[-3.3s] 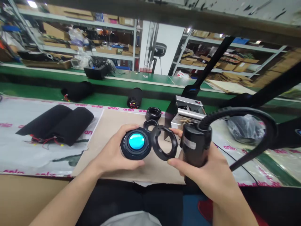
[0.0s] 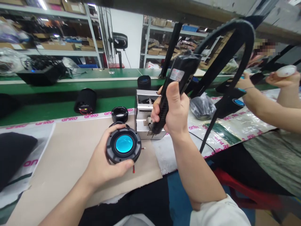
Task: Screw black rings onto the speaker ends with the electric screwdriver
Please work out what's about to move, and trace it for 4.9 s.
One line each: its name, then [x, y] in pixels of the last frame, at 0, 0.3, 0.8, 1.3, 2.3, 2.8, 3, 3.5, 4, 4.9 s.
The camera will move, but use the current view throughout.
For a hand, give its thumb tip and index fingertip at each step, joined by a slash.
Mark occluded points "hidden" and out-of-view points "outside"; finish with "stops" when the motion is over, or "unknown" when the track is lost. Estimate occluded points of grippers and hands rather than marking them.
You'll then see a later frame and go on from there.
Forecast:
black cylindrical speaker with blue end: [124, 145] [127, 144] [129, 143] [126, 143] [126, 139] [125, 147] [125, 147] [127, 140] [127, 141] [134, 140]
black plastic ring: [124, 146] [125, 146] [125, 145] [124, 146] [122, 144] [120, 154] [119, 155] [124, 145] stops
black corded electric screwdriver: [172, 91] [175, 88] [182, 80] [200, 63] hidden [181, 76] [182, 80] [184, 85] [210, 71] hidden
left hand: [136, 157]/[124, 127] [136, 159]/[125, 127] [136, 159]/[124, 127] [136, 159]/[125, 127] [136, 158]/[125, 125] [136, 158]/[128, 147] [137, 157]/[128, 149] [134, 163]/[124, 125] [134, 163]/[124, 126] [136, 164]/[128, 129]

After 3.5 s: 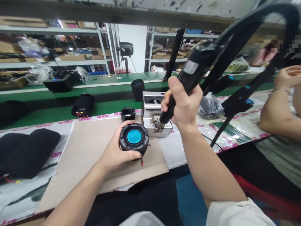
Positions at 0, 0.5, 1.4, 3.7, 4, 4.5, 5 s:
black cylindrical speaker with blue end: [135, 138] [135, 139] [140, 139] [169, 85] stops
black cylindrical speaker with blue end: [83, 105] [83, 105] [83, 105] [86, 126] [87, 147] [71, 156] [68, 161]
black corded electric screwdriver: [183, 85] [202, 72] hidden hidden [151, 60] [120, 123] [129, 124]
left hand: [143, 152]/[133, 122] [143, 153]/[133, 123] [145, 153]/[136, 125] [94, 131]/[70, 114] [105, 155]/[74, 136] [97, 171]/[81, 126] [95, 181]/[97, 136]
right hand: [169, 77]/[173, 89] [177, 66]/[176, 85] unknown

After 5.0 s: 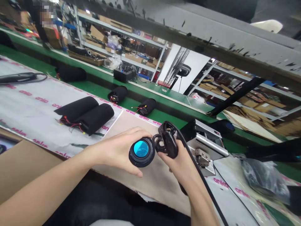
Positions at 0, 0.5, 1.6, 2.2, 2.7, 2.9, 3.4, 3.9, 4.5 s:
black cylindrical speaker with blue end: [142, 151] [153, 151] [155, 154] [154, 158] [152, 153] [153, 158] [153, 156] [154, 156] [157, 156]
black plastic ring: [160, 143] [173, 179] [172, 176] [180, 172] [151, 151] [152, 157] [152, 155] stops
black corded electric screwdriver: [169, 141] [182, 191] [178, 183] [199, 183] [163, 177] [188, 160] [179, 154] [177, 156] [176, 160]
left hand: [141, 177]/[155, 140] [156, 164]/[153, 135] [151, 170]/[155, 135] [152, 176]/[154, 140] [154, 179]/[155, 134] [157, 186]/[154, 136] [156, 184]/[153, 130] [155, 184]/[154, 131] [159, 180]/[154, 137]
right hand: [161, 150]/[166, 142] [177, 204]/[176, 184] [183, 195]/[175, 177] [183, 182]/[185, 173] [161, 175]/[155, 160] [159, 175]/[168, 141] [156, 168]/[164, 140] [156, 168]/[163, 147] [157, 168]/[161, 143]

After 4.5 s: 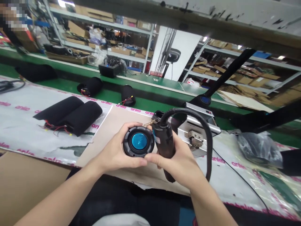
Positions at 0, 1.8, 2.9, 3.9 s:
black cylindrical speaker with blue end: [139, 143] [163, 145] [175, 146] [175, 148]
black plastic ring: [139, 143] [162, 144] [174, 147] [174, 149]
black corded electric screwdriver: [165, 144] outside outside [253, 93]
left hand: [148, 166]/[141, 126] [171, 160]/[163, 129] [185, 167]/[174, 132] [184, 167]/[175, 132]
right hand: [145, 155]/[150, 130] outside outside/[286, 112] unknown

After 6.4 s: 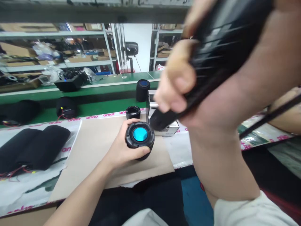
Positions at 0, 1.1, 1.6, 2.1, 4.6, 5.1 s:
black cylindrical speaker with blue end: [140, 137] [140, 138] [141, 137] [144, 137] hidden [162, 88]
black cylindrical speaker with blue end: [67, 107] [67, 107] [67, 107] [67, 107] [98, 96] [103, 144]
black corded electric screwdriver: hidden [201, 72] [208, 60] [134, 64] hidden [113, 104]
left hand: [151, 148]/[139, 122] [150, 150]/[138, 123] [151, 149]/[138, 123] [153, 151]/[140, 125] [109, 103]/[88, 82] [121, 159]/[102, 131]

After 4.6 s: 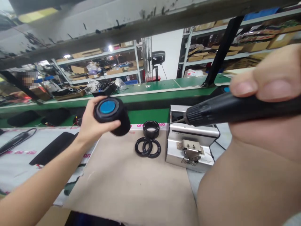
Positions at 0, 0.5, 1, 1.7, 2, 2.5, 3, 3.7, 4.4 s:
black cylindrical speaker with blue end: [111, 114] [108, 169] [105, 172] [108, 169] [110, 170] [106, 174] [97, 180] [90, 189] [89, 186]
black plastic ring: [151, 148] [151, 148] [157, 163] [166, 191] [162, 199] [163, 198] [154, 176] [116, 178] [118, 174]
black corded electric screwdriver: hidden [127, 121] [143, 141] [185, 194] [170, 195] [170, 197] [177, 200] [127, 172] [131, 170]
left hand: [122, 121]/[106, 98] [124, 193]/[112, 149] [125, 193]/[113, 143] [122, 190]/[103, 136] [124, 189]/[112, 146] [120, 199]/[116, 147] [117, 203]/[114, 152] outside/[115, 153] outside/[114, 153]

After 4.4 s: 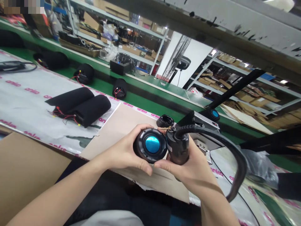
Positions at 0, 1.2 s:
black corded electric screwdriver: [178, 146] [170, 137]
left hand: [154, 178]/[154, 129] [157, 168]/[152, 127]
right hand: [153, 160]/[163, 131] [154, 159]/[156, 124]

